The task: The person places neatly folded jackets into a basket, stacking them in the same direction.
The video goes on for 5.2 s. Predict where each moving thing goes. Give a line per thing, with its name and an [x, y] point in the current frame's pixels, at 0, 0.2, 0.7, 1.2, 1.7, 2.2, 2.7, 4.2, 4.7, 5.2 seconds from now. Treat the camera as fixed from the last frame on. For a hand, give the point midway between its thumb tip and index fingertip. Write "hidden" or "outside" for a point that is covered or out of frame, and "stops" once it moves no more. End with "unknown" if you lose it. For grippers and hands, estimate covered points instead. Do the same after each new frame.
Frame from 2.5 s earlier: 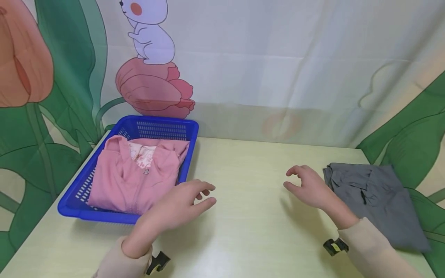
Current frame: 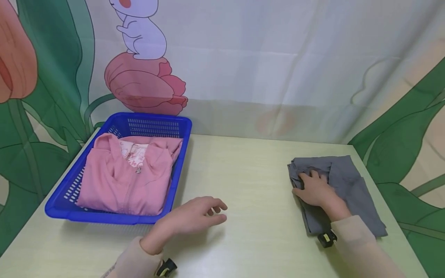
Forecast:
folded gray jacket: [336, 193] [326, 191] [307, 190] [292, 193] [279, 195] [268, 196] [268, 196] [262, 200] [259, 200] [258, 200]
left hand: [221, 205] [221, 205] [222, 205] [225, 206] [226, 201] [227, 198] [228, 191] [223, 176] [219, 174] [221, 178]
right hand: [284, 177] [276, 177] [262, 177] [250, 180] [240, 181] [245, 173] [274, 158] [273, 172] stops

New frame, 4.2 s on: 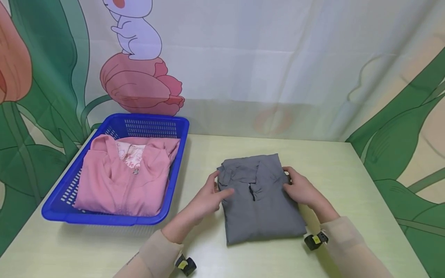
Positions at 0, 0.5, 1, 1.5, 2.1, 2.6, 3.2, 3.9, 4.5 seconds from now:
right hand: [271, 171] [269, 172] [268, 173] [267, 173] [267, 173] [267, 174] [266, 175] [263, 173] [262, 166]

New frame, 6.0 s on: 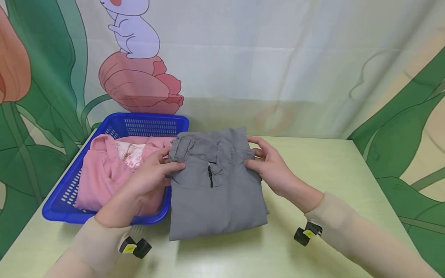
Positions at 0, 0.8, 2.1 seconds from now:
folded gray jacket: [216, 183] [190, 169] hidden
left hand: [185, 154] [165, 144] unknown
right hand: [237, 149] [218, 138] unknown

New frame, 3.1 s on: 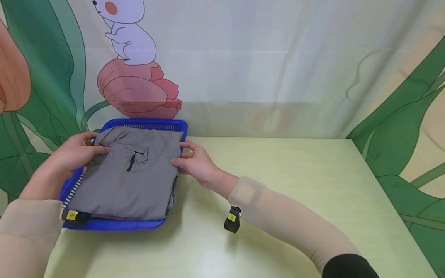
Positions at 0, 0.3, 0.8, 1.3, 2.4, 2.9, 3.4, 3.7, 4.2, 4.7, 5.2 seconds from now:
left hand: [113, 140] [113, 143] [115, 154] [108, 149] [134, 154] [133, 151] [135, 151] [140, 156] [141, 157] [142, 156] [151, 145]
right hand: [176, 151] [175, 155] [173, 164] [171, 160] [162, 180] [169, 178] [168, 188] [166, 191] [151, 181] [147, 208] [144, 209]

